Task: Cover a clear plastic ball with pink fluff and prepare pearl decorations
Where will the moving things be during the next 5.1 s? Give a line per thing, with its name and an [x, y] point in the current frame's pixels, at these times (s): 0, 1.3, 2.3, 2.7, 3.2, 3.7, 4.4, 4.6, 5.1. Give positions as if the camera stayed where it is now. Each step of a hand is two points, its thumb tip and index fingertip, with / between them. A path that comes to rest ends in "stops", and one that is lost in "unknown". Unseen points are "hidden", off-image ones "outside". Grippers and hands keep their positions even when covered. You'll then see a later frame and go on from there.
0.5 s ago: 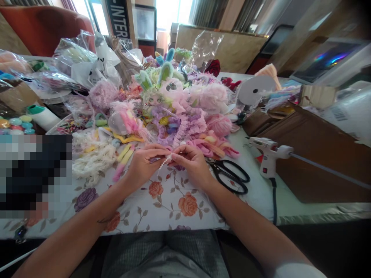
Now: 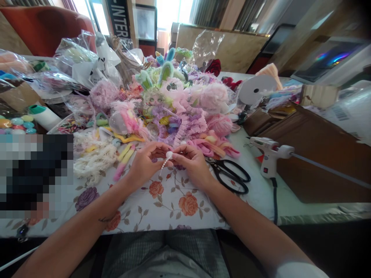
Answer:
white pearl ball with bead string: [169, 155] hidden [141, 143] stops
white pearl ball: [183, 144] [182, 144] [169, 153] [171, 155] [169, 159] stops
left hand: [175, 162]/[171, 151] [141, 144]/[141, 139] [171, 158]/[171, 150] [172, 157]/[170, 152] [171, 159]/[169, 158] stops
right hand: [171, 155]/[174, 154] [184, 147]/[181, 138] [175, 152]/[172, 153] [171, 157]/[174, 156] [167, 160]/[170, 159] stops

